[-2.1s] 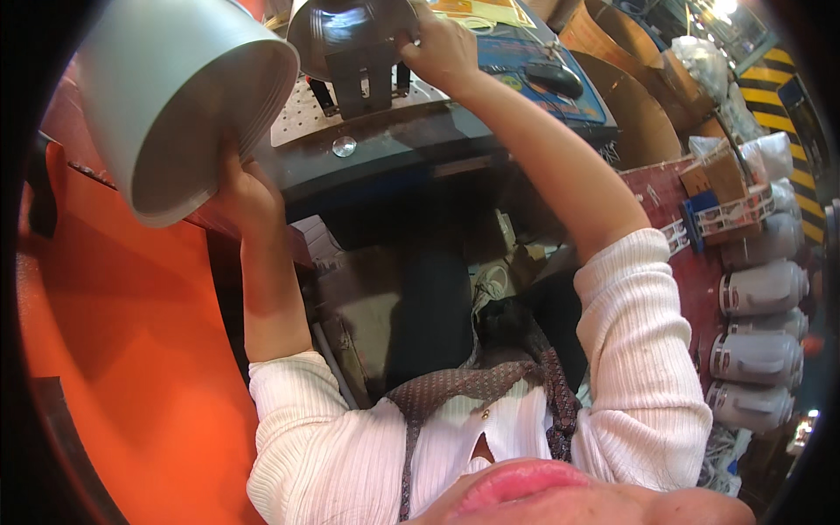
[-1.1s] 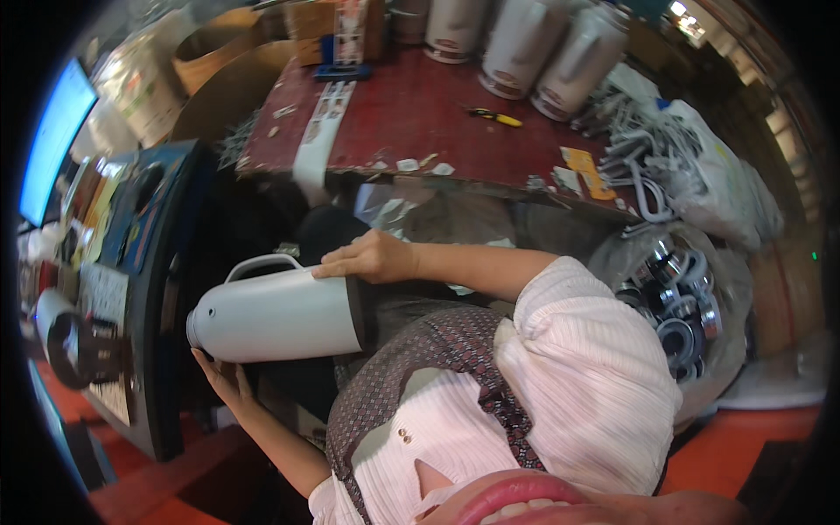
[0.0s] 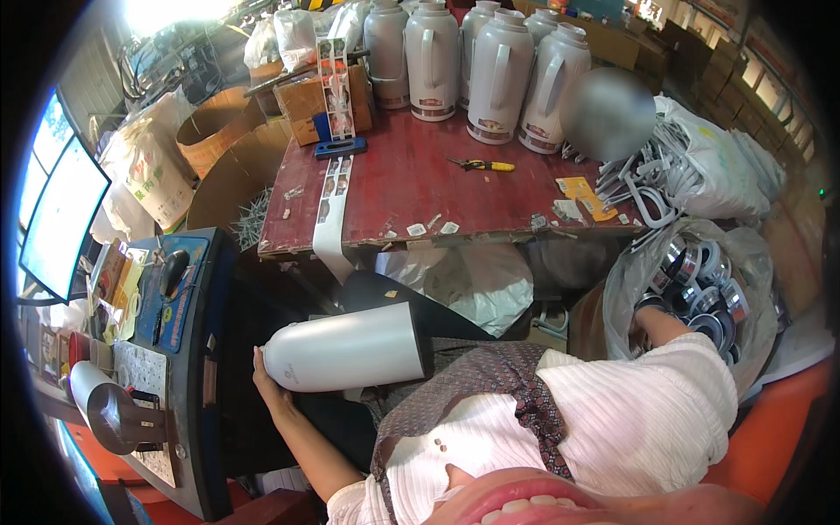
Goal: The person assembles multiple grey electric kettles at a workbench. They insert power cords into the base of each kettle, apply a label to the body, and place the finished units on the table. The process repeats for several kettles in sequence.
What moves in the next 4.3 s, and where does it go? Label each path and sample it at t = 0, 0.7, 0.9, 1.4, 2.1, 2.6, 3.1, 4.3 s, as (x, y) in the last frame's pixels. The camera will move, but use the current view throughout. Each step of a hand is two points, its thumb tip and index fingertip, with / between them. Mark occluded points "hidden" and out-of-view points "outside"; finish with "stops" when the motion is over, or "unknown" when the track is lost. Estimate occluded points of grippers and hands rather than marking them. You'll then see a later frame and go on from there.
grey kettle body: (346, 349) (338, 356) (341, 348) (293, 373) (312, 375) (301, 350) (292, 345) (294, 372)
grey base cap with chrome band: hidden hidden hidden (417, 292) (390, 267) (354, 259) (360, 256) (367, 293)
left hand: (253, 347)/(269, 344) (248, 361)/(263, 357) (251, 351)/(266, 347) (206, 425)/(216, 402) (238, 451)/(242, 425) (228, 437)/(230, 418) (212, 424)/(215, 400) (196, 437)/(191, 409)
right hand: (631, 333)/(637, 333) (632, 331)/(637, 335) (625, 338)/(629, 329) (439, 249)/(430, 263) (388, 276)/(378, 238) (351, 283)/(345, 243) (363, 268)/(364, 201) (392, 296)/(396, 239)

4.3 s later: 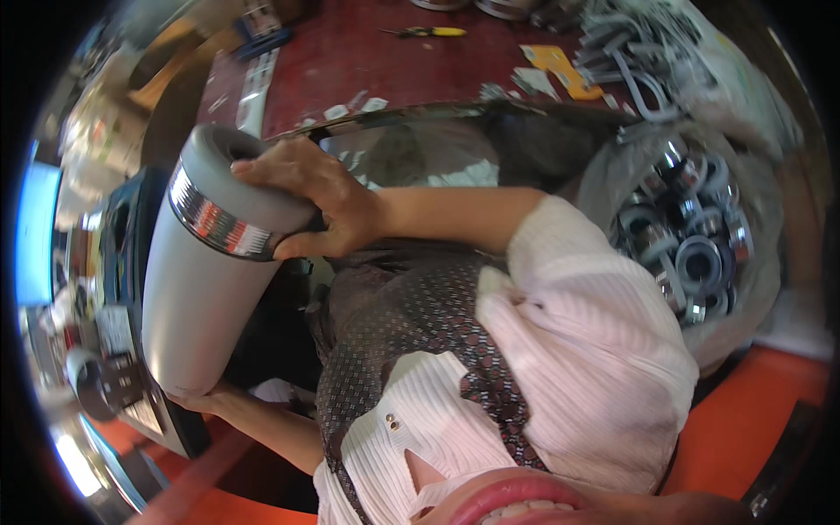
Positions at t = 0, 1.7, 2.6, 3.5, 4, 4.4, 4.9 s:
grey kettle body: (203, 295) (250, 287) (248, 284) (267, 296) (281, 253) (275, 266) (280, 273)
grey U-shaped carry handle: hidden (333, 70) (279, 132) (190, 260) (182, 240) (175, 210) (197, 209)
left hand: (151, 382)/(145, 354) (205, 283)/(205, 302) (241, 292)/(232, 316) (271, 303)/(255, 330) (201, 281)/(209, 261) (195, 261)/(199, 242) (206, 274)/(190, 266)
right hand: (272, 191)/(264, 121) (376, 95)/(364, 84) (263, 108)/(272, 135) (230, 237)/(244, 252) (198, 220)/(200, 228) (206, 274)/(219, 280) (206, 255)/(211, 263)

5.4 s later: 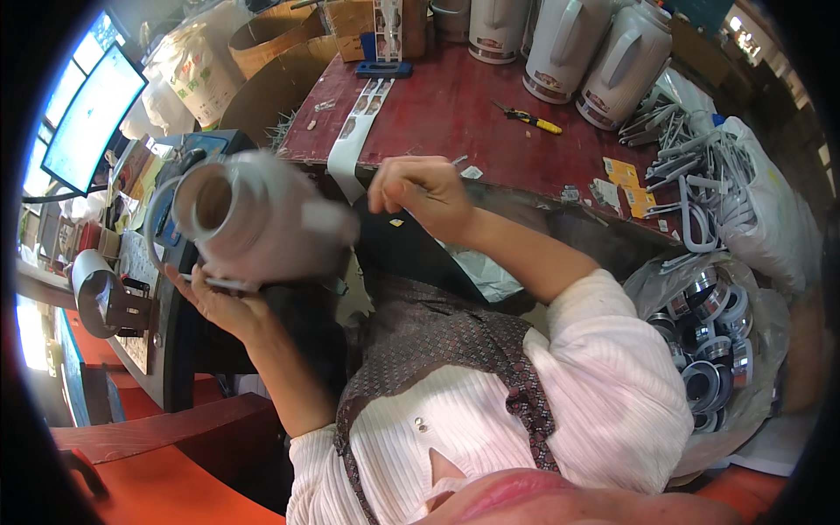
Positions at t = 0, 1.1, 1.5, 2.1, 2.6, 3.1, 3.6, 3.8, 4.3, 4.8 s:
grey kettle body: (262, 220) (492, 19) (461, 20) stops
grey kettle body: hidden hidden hidden hidden (428, 457) (356, 445) (264, 262) (314, 268) (306, 274) (287, 269)
grey base cap with chrome band: hidden (477, 87) (451, 80) stops
grey U-shaped carry handle: (157, 217) (463, 58) (434, 53) stops
printed sticker label: hidden hidden (369, 106) hidden hidden hidden (250, 157) (275, 173) (270, 195) (264, 228)
thin grey plastic sprue: hidden hidden hidden hidden (353, 434) (313, 440) (361, 380) (397, 335) hidden hidden
left hand: (197, 262)/(171, 258) (365, 256)/(368, 246) (373, 261)/(379, 256) (296, 281)/(298, 270) (396, 456)/(385, 462) (342, 432)/(339, 437) (353, 321)/(348, 310) (374, 339)/(377, 330) (254, 217)/(247, 200) (243, 230)/(224, 197)
right hand: (374, 205)/(369, 208) (524, 18)/(519, 28) (385, 123)/(381, 104) (380, 94)/(377, 86) (389, 143)/(382, 140) (353, 188)/(351, 184) (256, 151)/(251, 166) (266, 182)/(272, 166) (255, 212)/(237, 192) (268, 215)/(272, 215)

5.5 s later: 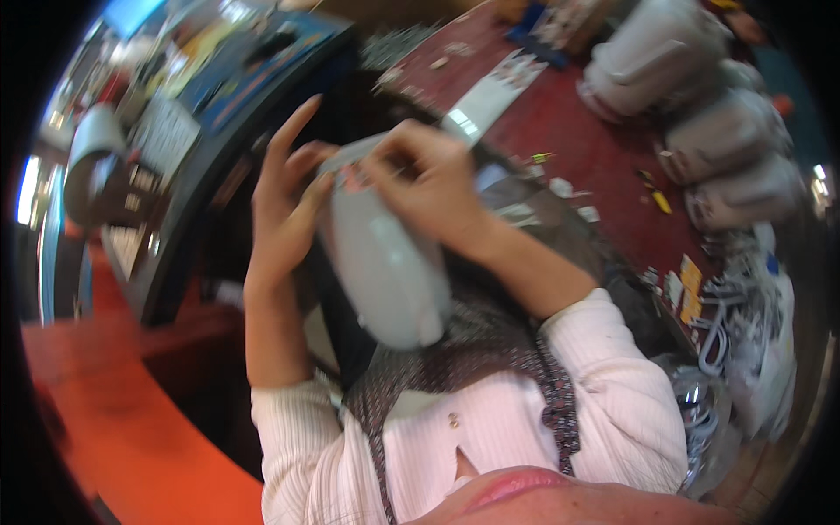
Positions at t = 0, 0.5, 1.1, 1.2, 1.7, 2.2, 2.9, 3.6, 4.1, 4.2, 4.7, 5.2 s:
grey kettle body: (383, 249) (417, 272) (363, 270) (379, 291) (419, 272) (438, 327) (432, 330) (438, 310) outside outside (350, 247) (378, 273)
yellow-handled cutters: (654, 192) (654, 192) (654, 192) (654, 192) (592, 195) (556, 254) (533, 295) (557, 372) (642, 184) (647, 190) stops
printed sticker label: (357, 176) (387, 194) hidden hidden hidden hidden hidden hidden hidden hidden hidden hidden
thin grey plastic sprue: hidden hidden hidden (236, 283) (447, 240) (494, 307) (529, 333) hidden hidden hidden hidden hidden
left hand: (331, 185)/(309, 111) (340, 194)/(333, 116) (300, 345)/(247, 206) (286, 357)/(258, 242) (441, 293)/(425, 166) (465, 358)/(494, 189) (506, 356)/(554, 247) (507, 364)/(515, 358) unknown
right hand: (367, 169)/(383, 167) (378, 187)/(392, 126) (455, 180)/(447, 206) (451, 223)/(453, 225) (591, 180)/(579, 180) (528, 260)/(519, 239) (555, 308)/(558, 300) (520, 348)/(538, 376) (635, 193)/(643, 180) (593, 222)/(599, 216) (501, 263)/(504, 262) (525, 235)/(528, 234)

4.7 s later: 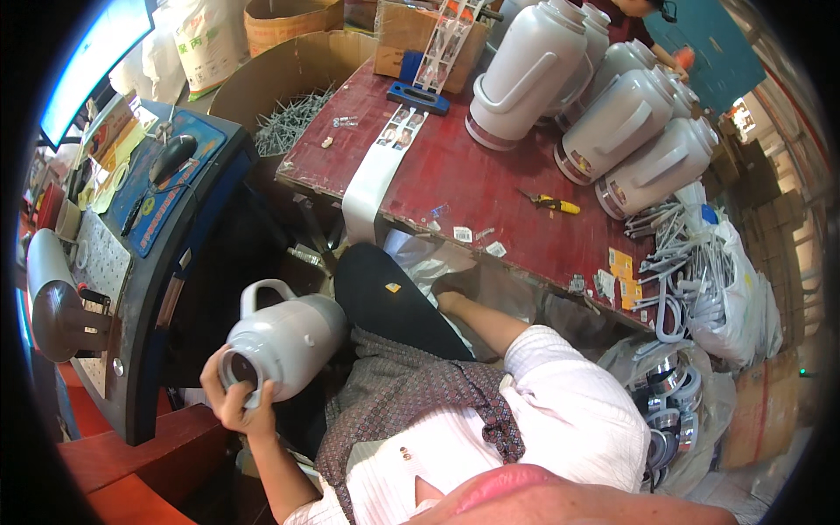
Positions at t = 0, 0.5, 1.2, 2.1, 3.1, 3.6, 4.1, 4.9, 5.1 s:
grey kettle body: (54, 295) (54, 295) (54, 295) (54, 295) (54, 295) (54, 295) (42, 310) hidden (106, 431)
grey kettle body: (282, 344) (316, 359) (359, 415) (419, 439) (420, 393) (287, 375) (67, 143) (46, 311) (50, 303)
left hand: (273, 377)/(247, 386) (321, 375)/(297, 379) (383, 445)/(329, 424) (435, 460)/(356, 400) (429, 387)/(378, 342) (160, 344)/(184, 339) (55, 348)/(48, 327) (123, 449)/(108, 441) (155, 451)/(129, 433)
right hand: (437, 307)/(440, 305) (445, 281)/(449, 279) (415, 323)/(420, 315) (468, 360)/(447, 329) (440, 391)/(432, 384) (387, 340)/(350, 346) (90, 154)/(90, 140) (86, 340)/(46, 305) (167, 398)/(106, 368)

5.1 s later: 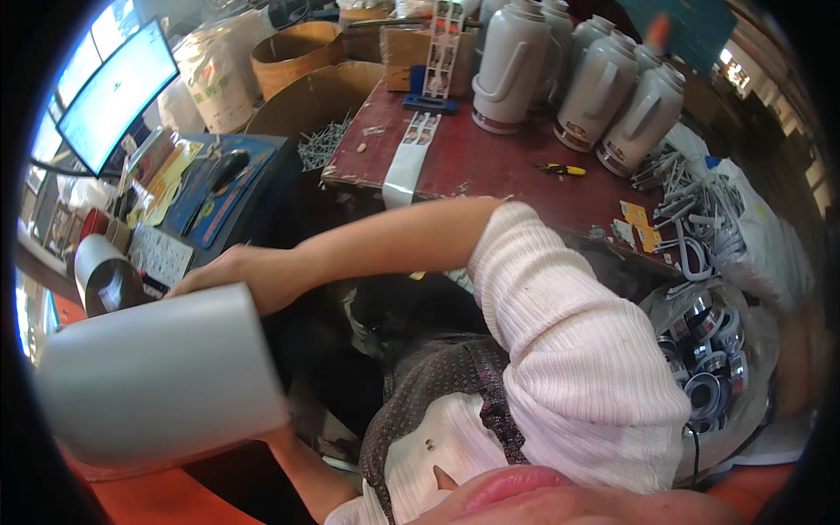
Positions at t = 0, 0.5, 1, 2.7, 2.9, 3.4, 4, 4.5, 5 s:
grey kettle body: (160, 374) (369, 317) (383, 299) (326, 268) (325, 282) (321, 263) (314, 282) (326, 284) (336, 252)
grey base cap with chrome band: hidden hidden hidden (429, 187) (409, 226) (421, 195) (432, 214) (457, 222) (446, 205)
left hand: (207, 421)/(180, 405) (260, 290)/(273, 273) (281, 254)/(296, 247) (219, 345)/(237, 316) (224, 338)/(240, 308) (218, 329)/(231, 308) (204, 352)/(211, 322) (205, 357)/(211, 314) (201, 336)/(212, 294)
right hand: (234, 338)/(176, 303) (651, 231)/(655, 227) (639, 353)/(643, 353) (438, 201)/(432, 165) (417, 281)/(422, 201) (485, 162)/(414, 139) (489, 140)/(420, 108) (528, 124)/(442, 108) (449, 147)/(411, 134)

